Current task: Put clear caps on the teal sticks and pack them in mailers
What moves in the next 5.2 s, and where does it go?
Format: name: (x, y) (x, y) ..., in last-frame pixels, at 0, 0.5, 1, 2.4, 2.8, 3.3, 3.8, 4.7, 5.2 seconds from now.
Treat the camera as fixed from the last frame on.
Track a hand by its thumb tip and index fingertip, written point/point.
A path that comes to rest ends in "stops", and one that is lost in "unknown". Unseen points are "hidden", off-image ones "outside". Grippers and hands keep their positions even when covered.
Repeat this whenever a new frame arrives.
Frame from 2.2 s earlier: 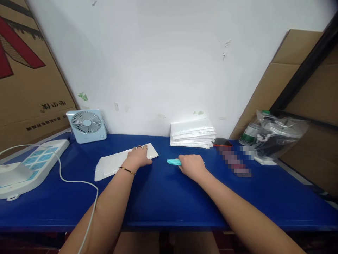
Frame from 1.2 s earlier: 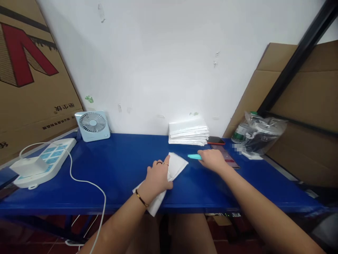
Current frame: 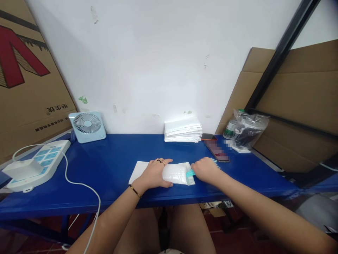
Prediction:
white padded mailer: (162, 174) (157, 174) (154, 176) (147, 176) (160, 164) (163, 162) (165, 163) (161, 160) (158, 158)
bunch of teal sticks: (192, 172) (188, 168) (184, 172) (180, 173) (170, 184) (169, 185) (169, 187) (167, 181) (167, 172)
left hand: (172, 187)/(172, 161) (173, 184)/(173, 164) (173, 186)/(171, 162) (172, 187)/(171, 162) (156, 176)/(173, 165) (160, 189)/(160, 188) (159, 191)/(161, 189) (159, 187)/(157, 190) (154, 170)/(157, 171)
right hand: (197, 168)/(197, 172) (193, 177)/(184, 156) (189, 155)/(179, 156) (185, 157)/(179, 153) (182, 179)/(178, 174) (180, 180)/(179, 183) (179, 196)/(176, 178) (171, 189)/(170, 178) (178, 174)/(176, 171)

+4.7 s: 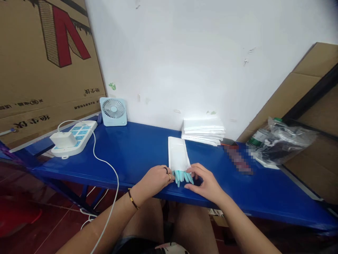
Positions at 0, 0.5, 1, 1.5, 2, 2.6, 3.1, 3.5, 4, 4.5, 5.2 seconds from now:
white padded mailer: (178, 155) (178, 153) (176, 154) (174, 159) (174, 160) (170, 160) (170, 159) (168, 160) (168, 161) stops
bunch of teal sticks: (183, 177) (184, 168) (183, 173) (181, 178) (178, 179) (174, 178) (179, 179) (180, 178) hidden hidden hidden
left hand: (174, 181)/(171, 183) (173, 164)/(174, 165) (175, 174)/(176, 177) (171, 183)/(174, 186) (167, 183)/(170, 187) (166, 183)/(168, 187) (173, 186)/(174, 187) (171, 186)/(173, 187) (170, 186)/(172, 188) (168, 175)/(170, 175) (167, 173)/(168, 174)
right hand: (186, 185)/(186, 175) (196, 173)/(194, 170) (178, 176)/(174, 161) (182, 180)/(180, 165) (179, 178)/(179, 172) (177, 177)/(173, 169) (184, 185)/(177, 173) (180, 185)/(173, 171) (175, 173)/(171, 165) (182, 174)/(183, 179) (171, 183)/(169, 178)

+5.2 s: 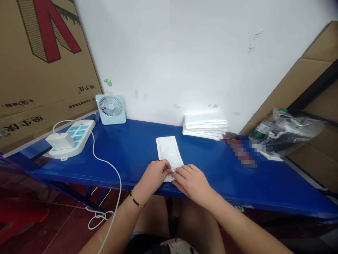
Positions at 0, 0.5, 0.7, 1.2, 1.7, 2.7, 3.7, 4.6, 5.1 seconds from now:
white padded mailer: (170, 156) (170, 139) (160, 121) stops
white padded mailer: (205, 119) (205, 119) (205, 119) (201, 119) (205, 111) (185, 124) (163, 118) (172, 96) (146, 139)
bunch of teal sticks: hidden hidden hidden hidden hidden hidden (193, 146) (185, 148) (192, 148)
left hand: (170, 170)/(171, 171) (151, 159)/(154, 156) (154, 160)/(157, 159) (158, 162)/(160, 162) (160, 162)/(161, 163) (185, 115)/(182, 112) (165, 111)/(160, 106) (176, 97)/(167, 89) (182, 149)/(177, 128)
right hand: (175, 181)/(172, 175) (181, 147)/(179, 145) (174, 123)/(175, 122) (205, 113)/(210, 107) (225, 104)/(224, 105) unknown

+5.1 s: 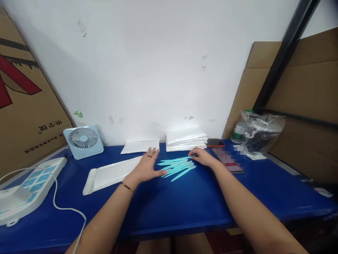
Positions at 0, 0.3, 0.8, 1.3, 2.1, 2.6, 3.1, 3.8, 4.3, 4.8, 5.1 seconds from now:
bunch of teal sticks: (177, 167) (181, 173) (180, 186) stops
left hand: (164, 172)/(156, 149) (180, 181)/(181, 166) (179, 177)/(179, 164) (173, 165)/(171, 166) (172, 161)/(172, 164) (169, 161)/(169, 164) (169, 161)/(169, 159) (167, 164)/(167, 164) (173, 171)/(171, 172) (176, 175)/(173, 173) (174, 175)/(172, 176)
right hand: (192, 158)/(189, 157) (191, 166)/(189, 164) (187, 166)/(185, 165) (184, 167)/(182, 165) (184, 158)/(182, 155) (188, 160)/(187, 157) (191, 162)/(191, 161) (190, 164)/(191, 162) (186, 170)/(187, 170) (192, 174)/(193, 172) (192, 177)/(193, 176)

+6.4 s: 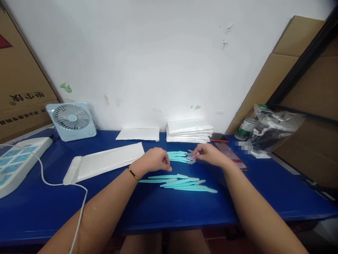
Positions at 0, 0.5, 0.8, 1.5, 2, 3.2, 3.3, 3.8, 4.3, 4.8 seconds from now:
teal stick: (183, 186) (183, 186) (183, 186) (183, 186) (183, 186) (183, 186) (183, 186) (183, 186) (184, 169) hidden
teal stick: hidden hidden (187, 183) (187, 183) (187, 183) (187, 180) (186, 175) (176, 157) hidden hidden
teal stick: (156, 181) (156, 181) (156, 181) (176, 159) hidden hidden hidden hidden hidden hidden
left hand: (170, 170)/(167, 167) (168, 160)/(167, 162) (163, 178)/(161, 173) (167, 159)/(166, 160) (168, 156)/(167, 157) (179, 181)/(177, 181) (175, 173)/(175, 176) (171, 160)/(169, 158) (176, 170)/(174, 172) (186, 187)/(185, 179)
right hand: (193, 158)/(193, 157) (190, 160)/(190, 161) (192, 154)/(193, 155) (185, 158)/(186, 158) (190, 154)/(191, 155) (195, 161)/(195, 161) (196, 167)/(195, 166) (193, 157)/(193, 155) (195, 169)/(194, 168) (194, 153)/(195, 155)

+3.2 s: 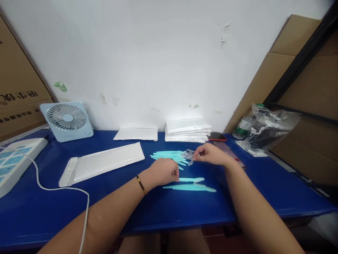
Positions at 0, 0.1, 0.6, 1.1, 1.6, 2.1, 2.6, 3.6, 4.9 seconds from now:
teal stick: (193, 188) (193, 188) (193, 188) (193, 188) (194, 191) (180, 152) (173, 142) hidden (173, 150)
teal stick: (182, 186) (182, 186) (182, 186) (183, 169) hidden hidden hidden hidden hidden
teal stick: (186, 180) (185, 174) (174, 157) hidden hidden hidden hidden hidden hidden
clear plastic cap: hidden hidden hidden (210, 201) (210, 201) (192, 151) (191, 142) (191, 140) hidden
left hand: (178, 180)/(176, 181) (174, 173)/(174, 176) (170, 160)/(168, 158) (175, 170)/(173, 172) (185, 186)/(184, 178) (170, 155)/(169, 157) (166, 143)/(166, 145) (175, 155)/(171, 140) (171, 159)/(169, 157)
right hand: (194, 160)/(194, 161) (195, 167)/(194, 165) (192, 156)/(192, 155) (194, 169)/(193, 168) (193, 153)/(194, 155) (193, 154)/(189, 151) (196, 141)/(194, 142) (192, 142)/(191, 141) (190, 145)/(188, 147)

